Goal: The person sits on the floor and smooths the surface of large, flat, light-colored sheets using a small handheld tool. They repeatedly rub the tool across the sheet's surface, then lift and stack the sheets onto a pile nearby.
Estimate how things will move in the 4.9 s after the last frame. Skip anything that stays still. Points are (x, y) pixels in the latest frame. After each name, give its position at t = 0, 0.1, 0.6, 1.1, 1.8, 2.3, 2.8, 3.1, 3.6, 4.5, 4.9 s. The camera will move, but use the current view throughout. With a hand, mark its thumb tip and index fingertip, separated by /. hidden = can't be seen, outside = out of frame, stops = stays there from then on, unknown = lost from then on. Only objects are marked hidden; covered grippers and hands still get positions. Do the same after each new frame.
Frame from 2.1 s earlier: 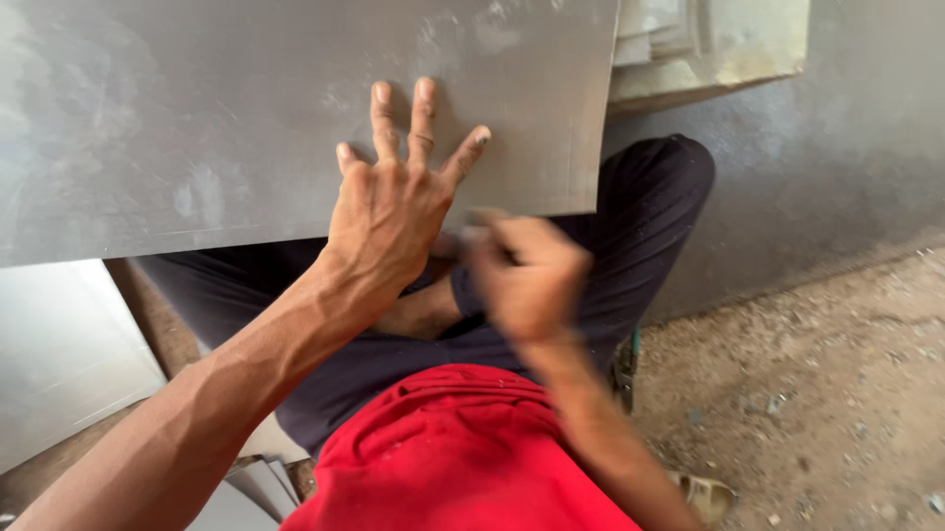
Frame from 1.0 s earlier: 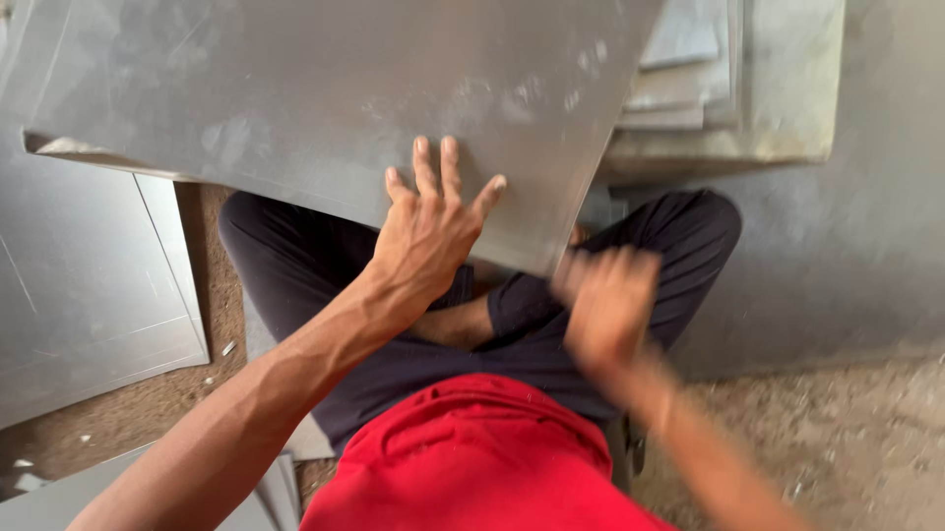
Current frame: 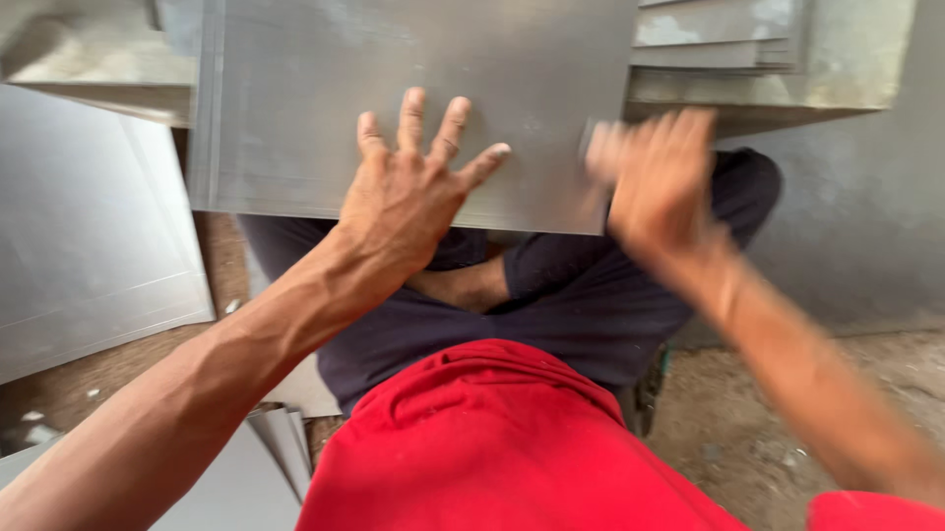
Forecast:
small dark handheld tool: (591, 142) (595, 150) (624, 202) (700, 204) (625, 236) (529, 266) (567, 222) (431, 268) (120, 323) (671, 255) (609, 97)
large gray metal sheet: (413, 96) (438, 92) (449, 100) (430, 93) (348, 87) (332, 71) (337, 80) (179, 148) outside (110, 254) (110, 254)
large gray metal sheet: outside outside outside outside outside outside outside outside outside (347, 32) (350, 26)
left hand: (438, 224)/(511, 152) (443, 225)/(516, 147) (470, 223)/(543, 128) (457, 218)/(526, 142) (391, 200)/(468, 136) (361, 190)/(435, 137) (356, 212)/(368, 248) (191, 289)/(217, 299) outside (392, 172)/(442, 115) (427, 185)/(490, 131)
right hand: (600, 187)/(595, 174) (574, 294)/(551, 282) (577, 180)/(585, 179) (696, 226)/(688, 211) (628, 197)/(641, 182) (546, 247)/(535, 230) (522, 225)/(535, 225) (378, 282)/(401, 281) (98, 351)/(121, 335) (650, 241)/(660, 222) (622, 99)/(620, 89)

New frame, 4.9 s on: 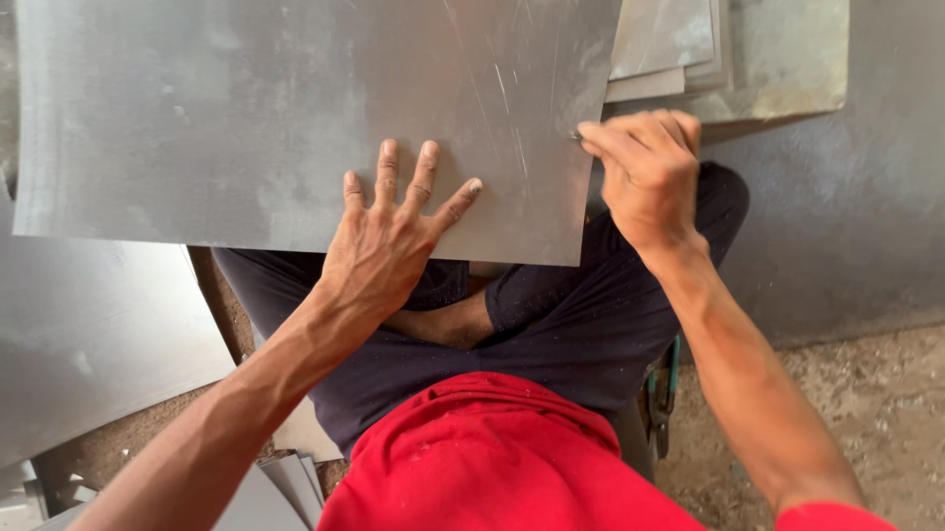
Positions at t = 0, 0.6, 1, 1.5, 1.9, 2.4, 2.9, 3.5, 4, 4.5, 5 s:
small dark handheld tool: (579, 136) (549, 306) (617, 212) (710, 262) (639, 256) (579, 219) (599, 239) (628, 266) (499, 190) (559, 227) (647, 257)
large gray metal sheet: (310, 118) (316, 114) (347, 126) (357, 124) (369, 127) (307, 116) (292, 124) (309, 161) (309, 171) (326, 146) (345, 145)
left hand: (414, 232)/(469, 176) (426, 240)/(489, 168) (456, 229)/(515, 153) (460, 236)/(520, 163) (472, 223)/(534, 157) (373, 233)/(451, 175) (410, 238)/(458, 175) (353, 308)/(388, 215) (381, 265)/(436, 200) (424, 236)/(477, 163) (427, 249)/(476, 169)
right hand: (593, 136)/(588, 128) (566, 292)/(554, 285) (623, 221)/(630, 213) (710, 238)/(706, 223) (593, 251)/(599, 244) (600, 241)/(604, 227) (551, 199)/(535, 183) (642, 252)/(626, 231) (522, 221)/(510, 214) (551, 226)/(555, 216) (638, 238)/(635, 223)

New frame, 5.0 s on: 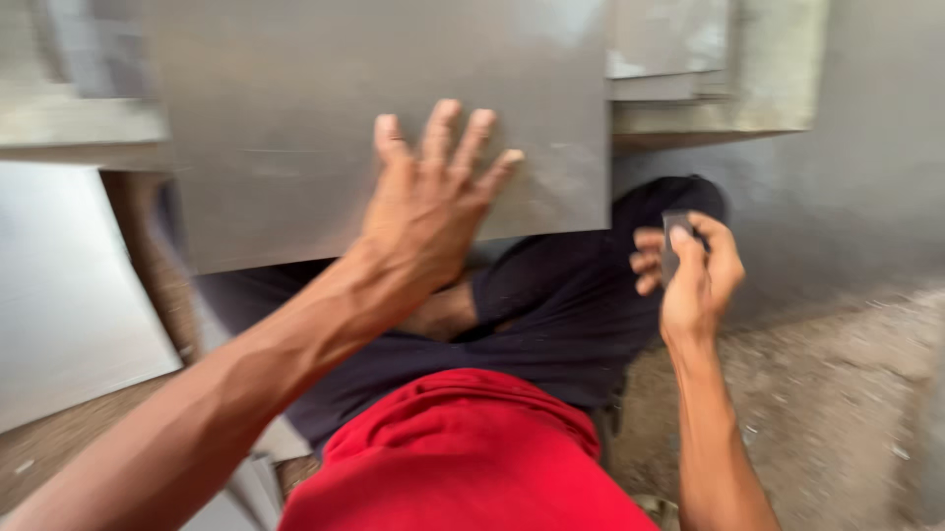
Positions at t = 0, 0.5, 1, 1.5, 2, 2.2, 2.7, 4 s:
small dark handheld tool: (673, 240) (464, 242) (552, 126) (525, 229) (656, 265) (640, 252) (603, 143) (636, 165)
large gray metal sheet: (384, 111) (352, 107) (319, 103) (312, 75) (266, 59) (285, 82) (283, 79) (342, 88)
left hand: (453, 226)/(509, 146) (441, 229)/(498, 132) (377, 219)/(451, 159) (359, 216)/(430, 163) (387, 165)/(425, 76) (388, 207)/(436, 142) (410, 185)/(479, 126) (463, 195)/(528, 133)
right hand: (666, 221)/(662, 207) (505, 237)/(521, 240) (560, 140)/(552, 131) (544, 223)/(529, 216) (654, 241)/(637, 227) (645, 249)/(646, 226) (606, 162)/(613, 145) (626, 174)/(636, 161)

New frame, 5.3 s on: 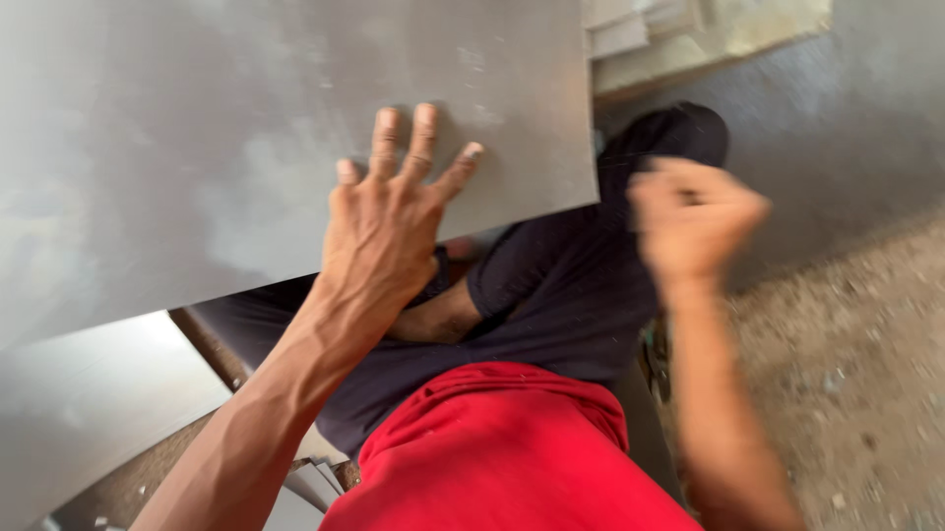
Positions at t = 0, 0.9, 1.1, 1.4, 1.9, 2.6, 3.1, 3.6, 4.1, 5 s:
small dark handheld tool: (644, 184) (575, 233) (507, 123) (480, 223) (482, 173) (485, 108) (537, 240) (516, 137) (563, 159) (643, 196)
large gray metal sheet: (281, 133) (214, 135) (213, 136) (236, 132) (206, 139) (232, 153) (306, 133) (275, 150) (313, 162) (309, 159)
left hand: (423, 233)/(470, 145) (318, 227)/(397, 164) (345, 225)/(394, 163) (357, 226)/(394, 151) (341, 204)/(375, 126) (342, 214)/(378, 159) (277, 243)/(351, 206) (340, 228)/(377, 155) (368, 236)/(406, 147) (420, 212)/(461, 144)
right hand: (618, 162)/(626, 155) (582, 213)/(590, 197) (523, 148)/(521, 135) (488, 198)/(459, 196) (464, 124)/(457, 130) (489, 111)/(483, 107) (550, 258)/(543, 251) (522, 148)/(519, 131) (485, 323)/(477, 325) (656, 170)/(653, 161)

